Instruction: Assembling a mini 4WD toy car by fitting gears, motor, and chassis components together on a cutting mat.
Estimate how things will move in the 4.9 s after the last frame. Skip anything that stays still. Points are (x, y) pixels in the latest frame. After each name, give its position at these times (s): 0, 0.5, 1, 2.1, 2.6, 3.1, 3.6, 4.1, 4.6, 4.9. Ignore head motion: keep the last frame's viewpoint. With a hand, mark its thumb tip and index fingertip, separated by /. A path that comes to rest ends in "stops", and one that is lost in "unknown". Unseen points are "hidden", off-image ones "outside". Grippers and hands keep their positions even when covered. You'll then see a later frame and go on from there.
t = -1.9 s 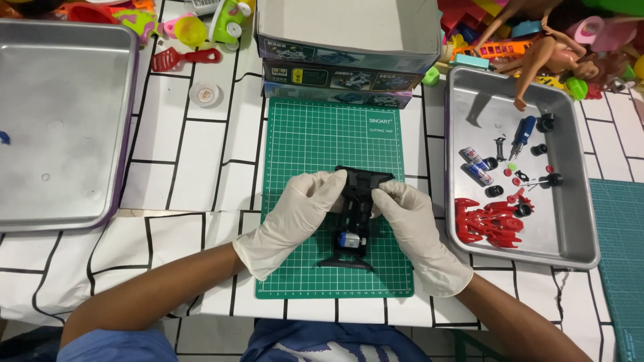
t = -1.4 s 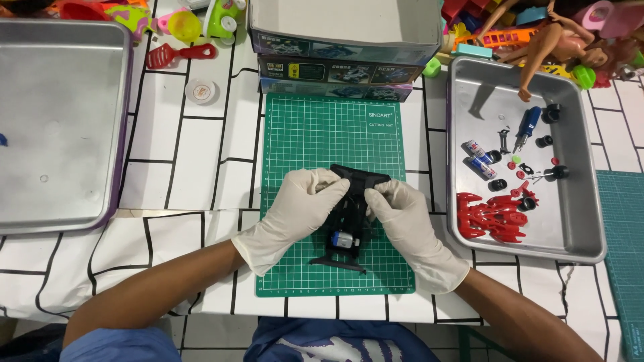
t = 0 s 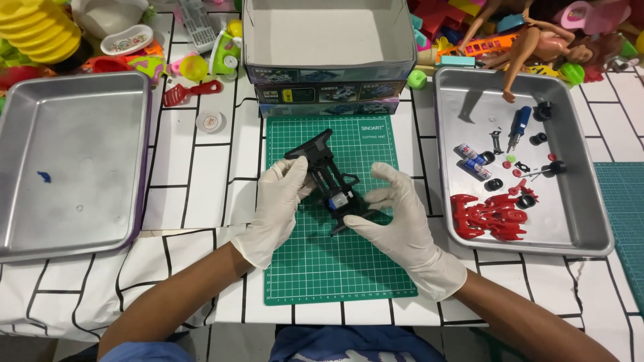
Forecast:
black toy car chassis with motor: (330, 182) (341, 188) (344, 194) (345, 219) (345, 207) (342, 195) (340, 191) (337, 192) (340, 191) (343, 194)
metal axle with black wheel: (551, 169) (551, 169) (556, 174) (560, 176) (462, 218) (382, 232) (380, 230) (374, 224) stops
left hand: (304, 159)/(306, 163) (321, 162)/(322, 158) (312, 170)/(294, 197) (340, 249)/(343, 189) (339, 222)/(336, 192) (337, 212)/(331, 183) (337, 208)/(329, 184) (336, 211)/(324, 184) (336, 211)/(324, 182) (340, 214)/(329, 186)
right hand: (346, 221)/(377, 166) (392, 197)/(418, 139) (559, 183)/(545, 163) (544, 185)/(552, 167) (448, 222)/(453, 202) (378, 252)/(379, 227) (375, 245)/(377, 223) (371, 243)/(374, 219) (381, 237)/(378, 216) (374, 235)/(377, 214)

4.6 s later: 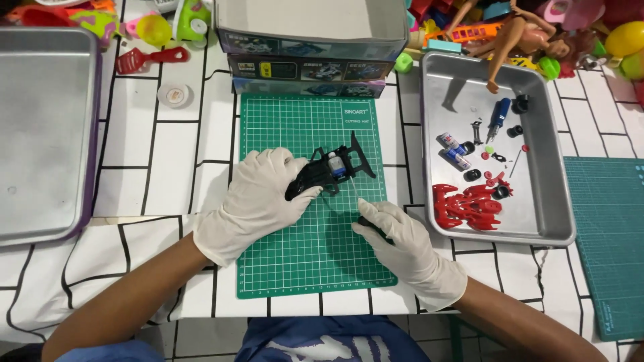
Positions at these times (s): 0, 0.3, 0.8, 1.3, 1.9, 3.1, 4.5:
metal axle with black wheel: (360, 209) (359, 207) (356, 205) (350, 204) (331, 206) stops
left hand: (315, 195)/(303, 164) (320, 198)/(308, 168) (323, 201)/(309, 171) (315, 194)/(313, 160) (309, 189)/(318, 153) (335, 230)/(347, 183) (333, 226)/(343, 175)
right hand: (360, 223)/(359, 201) (353, 220)/(358, 199) (352, 211)/(356, 192) (345, 222)/(355, 193) (353, 258)/(362, 198) (447, 310)/(503, 163) (470, 176)/(486, 113)

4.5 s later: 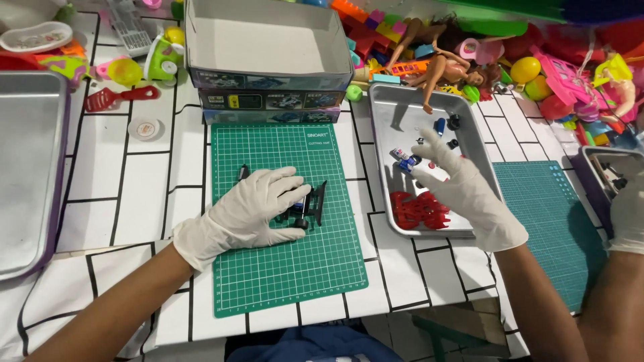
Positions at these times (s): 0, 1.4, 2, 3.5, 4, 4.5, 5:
left hand: (305, 236)/(310, 189) (308, 229)/(301, 220) (308, 232)/(302, 174) (310, 238)/(301, 214) (308, 239)/(294, 217) (308, 238)/(299, 181) (309, 236)/(301, 209)
right hand: (418, 181)/(423, 128) (447, 146)/(445, 138) (464, 145)/(455, 136) (426, 160)/(425, 149) (315, 182)/(310, 182) (309, 190)/(307, 189) (306, 187)/(304, 187)

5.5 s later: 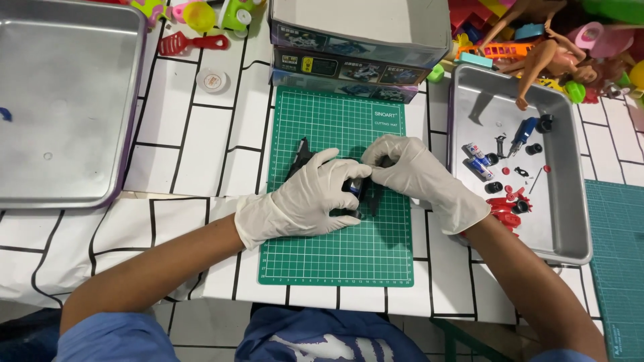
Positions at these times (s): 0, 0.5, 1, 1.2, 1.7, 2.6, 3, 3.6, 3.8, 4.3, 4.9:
black toy car chassis with motor: (342, 184) (343, 186) (343, 184) (349, 186) (347, 196) (352, 199) stops
metal axle with black wheel: (355, 210) (355, 210) (355, 210) (355, 210) (378, 206) stops
left hand: (359, 222)/(350, 205) (361, 224)/(350, 204) (362, 226)/(346, 199) (366, 241)/(353, 205) (364, 178)/(343, 175) (363, 174)/(367, 177) (364, 176)/(364, 178) (368, 170)/(365, 180) (372, 168)/(367, 181) (373, 170)/(367, 180) (376, 215)/(362, 170)
right hand: (368, 171)/(366, 169) (369, 174)/(369, 174) (362, 175)/(366, 175) (374, 178)/(367, 173) (377, 220)/(380, 199) (381, 217)/(385, 202) (389, 218)/(394, 198) (386, 220)/(389, 201) (386, 220)/(389, 202) (388, 218)/(392, 201) (388, 213)/(399, 200)

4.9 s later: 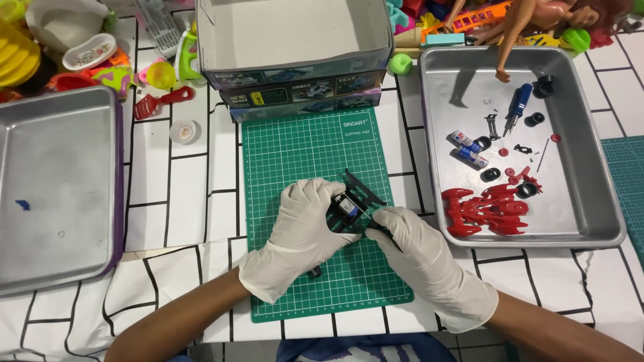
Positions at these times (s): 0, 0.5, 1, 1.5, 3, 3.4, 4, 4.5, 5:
metal axle with black wheel: (371, 220) (372, 221) (361, 219) (347, 227) stops
left hand: (363, 231)/(339, 188) (362, 233)/(342, 195) (351, 232)/(338, 172) (356, 238)/(348, 188) (344, 242)/(348, 180) (350, 248)/(343, 180) stops
right hand: (372, 229)/(377, 215) (370, 234)/(375, 212) (358, 236)/(366, 214) (392, 224)/(405, 193) (492, 155)/(480, 134) (488, 152)/(474, 135) (487, 154)/(476, 138) (491, 151)/(478, 129) (488, 141)/(486, 122)

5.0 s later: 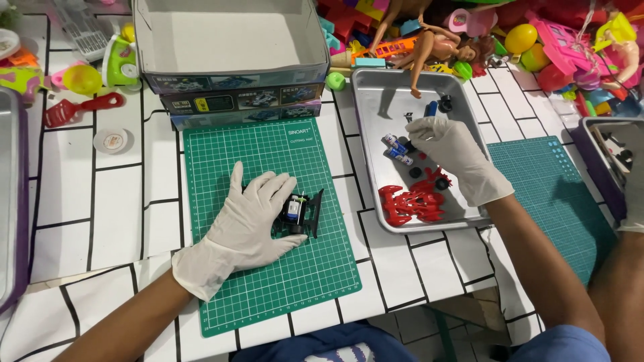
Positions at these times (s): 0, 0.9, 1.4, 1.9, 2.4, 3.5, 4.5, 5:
black toy car chassis with motor: (282, 210) (282, 210) (281, 210) (281, 209) (280, 211) (292, 226) stops
metal axle with black wheel: (297, 225) (297, 225) (297, 225) (297, 225) (297, 225) (307, 250) stops
small green gear: (303, 199) (303, 199) (303, 199) (303, 199) (303, 199) (316, 221) (318, 219) (319, 217)
black toy wheel: (410, 147) (412, 154) (414, 148) (412, 169) (413, 172) (337, 188) (326, 198) (325, 201)
blue and silver battery: (393, 144) (393, 144) (389, 140) (408, 129) stops
blue and silver battery: (399, 156) (398, 159) (395, 160) (398, 145) (408, 137) stops
left hand: (302, 240)/(295, 180) (304, 239)/(295, 180) (302, 240)/(294, 179) (302, 241)/(294, 181) (302, 240)/(294, 180) (318, 257)/(318, 204) (318, 256)/(313, 203) (319, 251)/(317, 199)
right hand: (410, 141)/(407, 126) (415, 171)/(408, 147) (414, 159)/(405, 139) (401, 173)/(396, 157) (399, 168)/(399, 156) (332, 198)/(330, 171) (323, 207)/(325, 183) (329, 197)/(328, 191)

